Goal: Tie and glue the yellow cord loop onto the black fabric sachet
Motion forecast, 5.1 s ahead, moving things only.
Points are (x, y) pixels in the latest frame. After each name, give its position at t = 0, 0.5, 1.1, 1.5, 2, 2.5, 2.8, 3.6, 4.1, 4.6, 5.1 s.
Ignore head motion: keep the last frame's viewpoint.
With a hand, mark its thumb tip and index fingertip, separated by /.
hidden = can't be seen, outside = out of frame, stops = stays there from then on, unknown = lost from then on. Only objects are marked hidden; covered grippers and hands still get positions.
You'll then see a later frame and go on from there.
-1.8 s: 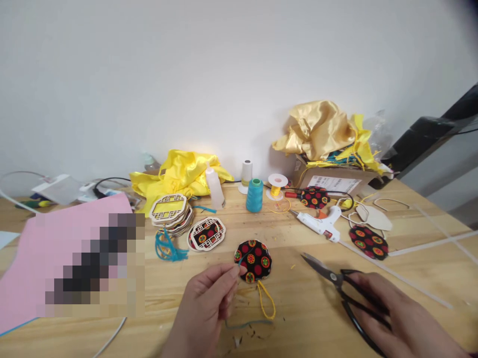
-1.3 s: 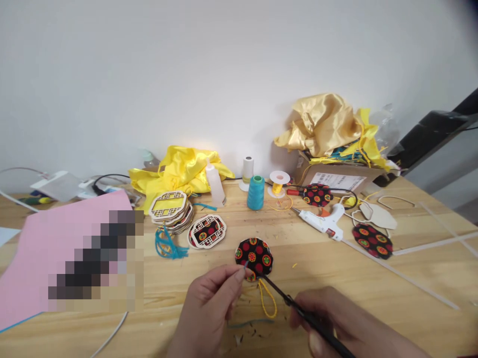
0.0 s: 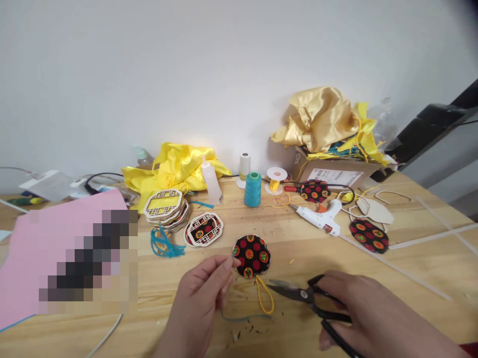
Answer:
black scissors: (314, 299) (339, 297) (371, 293) stops
strand of teal thread: (234, 258) (240, 258) (255, 275) (256, 271) (243, 262) (240, 261) (236, 265) (237, 261) (237, 250) (249, 258) (245, 271)
left hand: (234, 261)/(240, 261) (239, 263)/(247, 270) (257, 275)/(263, 297) (257, 276)/(264, 269) (245, 273)/(248, 283) (241, 270)/(244, 280) (237, 277)/(240, 286) (238, 267)/(241, 275) (238, 256)/(241, 262) (249, 251)/(252, 256) (245, 252)/(245, 256)

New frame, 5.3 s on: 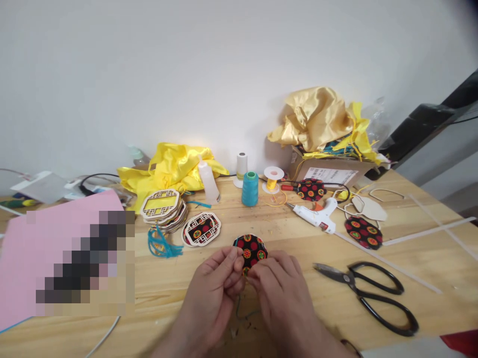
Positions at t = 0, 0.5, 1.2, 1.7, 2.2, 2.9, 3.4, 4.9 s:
black scissors: (363, 288) (363, 288) (363, 288) (363, 288) (355, 281) (367, 271) stops
strand of teal thread: (243, 271) (249, 258) (249, 253) (252, 258) (248, 253) (253, 260) (254, 267) (257, 236)
left hand: (241, 249)/(241, 255) (246, 253)/(247, 260) (252, 258)/(257, 266) (254, 262)/(257, 273) (248, 259)/(251, 264) (253, 263)/(256, 276) (260, 269)/(262, 285) outside/(354, 329)
right hand: (255, 274)/(251, 278) (257, 258)/(253, 256) (257, 254)/(258, 267) (257, 248)/(258, 263) (352, 287)/(346, 274) (256, 263)/(250, 256) (254, 266)/(256, 267) (271, 205)/(268, 214)

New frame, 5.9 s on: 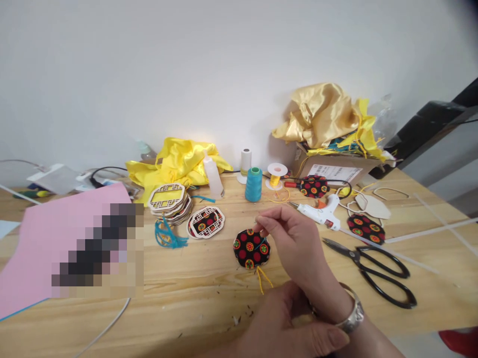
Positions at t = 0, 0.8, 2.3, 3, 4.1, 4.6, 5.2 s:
strand of teal thread: (261, 243) (260, 269) (253, 242) (253, 240) (241, 237) (257, 228) (250, 235)
left hand: (350, 339)/(345, 301) (261, 254)/(269, 261) (255, 239)/(258, 245) (259, 243)/(261, 262) (220, 240)/(226, 218) (261, 238)/(266, 231) (255, 235)/(255, 251)
right hand: (264, 218)/(260, 224) (271, 303)/(265, 321) (282, 249)/(269, 255) (253, 235)/(254, 243) (260, 224)/(264, 234) (256, 227)/(258, 237) (284, 224)/(277, 230)

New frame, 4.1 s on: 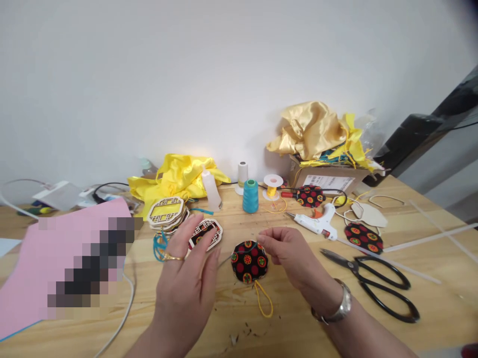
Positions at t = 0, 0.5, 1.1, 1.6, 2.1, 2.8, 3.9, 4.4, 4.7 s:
black scissors: (367, 275) (367, 275) (367, 275) (363, 272) (336, 272) (272, 274) (352, 285) stops
strand of teal thread: (238, 251) (253, 241) (246, 248) (244, 250) (244, 250) (239, 250) (234, 257) (243, 264) (248, 263)
left hand: (216, 254)/(222, 232) (257, 251)/(262, 243) (251, 248)/(251, 265) (248, 251)/(248, 256) (248, 252)/(248, 254) (247, 255)/(253, 254) (216, 238)/(239, 238) (228, 255)/(246, 245) (256, 266)/(256, 253)
right hand: (256, 237)/(260, 246) (252, 240)/(255, 250) (279, 236)/(274, 242) (381, 288)/(365, 270) unknown

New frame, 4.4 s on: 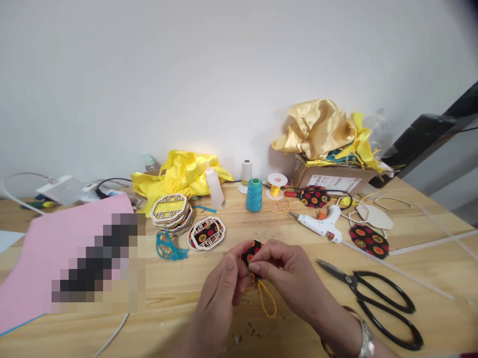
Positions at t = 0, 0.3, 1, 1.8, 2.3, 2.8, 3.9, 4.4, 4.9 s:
strand of teal thread: (248, 264) (254, 262) (235, 250) (234, 254) (233, 257) (232, 253) (246, 253) (246, 254) (246, 262)
left hand: (234, 254)/(251, 245) (262, 267)/(261, 252) (236, 257)/(237, 267) (238, 260)/(239, 272) (236, 261)/(238, 276) (236, 257)/(241, 263) (248, 258)/(254, 255) stops
right hand: (253, 265)/(250, 269) (258, 257)/(258, 267) (255, 252)/(254, 256) (255, 157)/(260, 168) unknown

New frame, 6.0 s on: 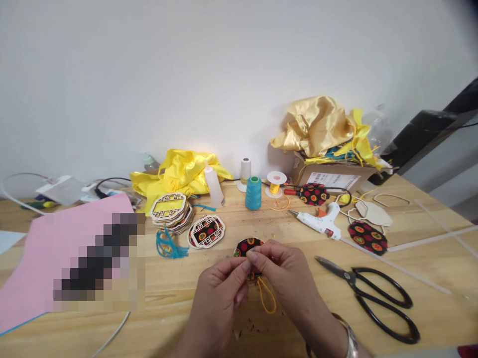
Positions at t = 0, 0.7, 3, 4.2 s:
strand of teal thread: (247, 259) (256, 258) (242, 309) (255, 285)
left hand: (253, 258)/(258, 264) (253, 260)/(261, 271) (245, 256)/(251, 259) (257, 269)/(260, 288)
right hand: (250, 255)/(247, 263) (260, 245)/(257, 255) unknown

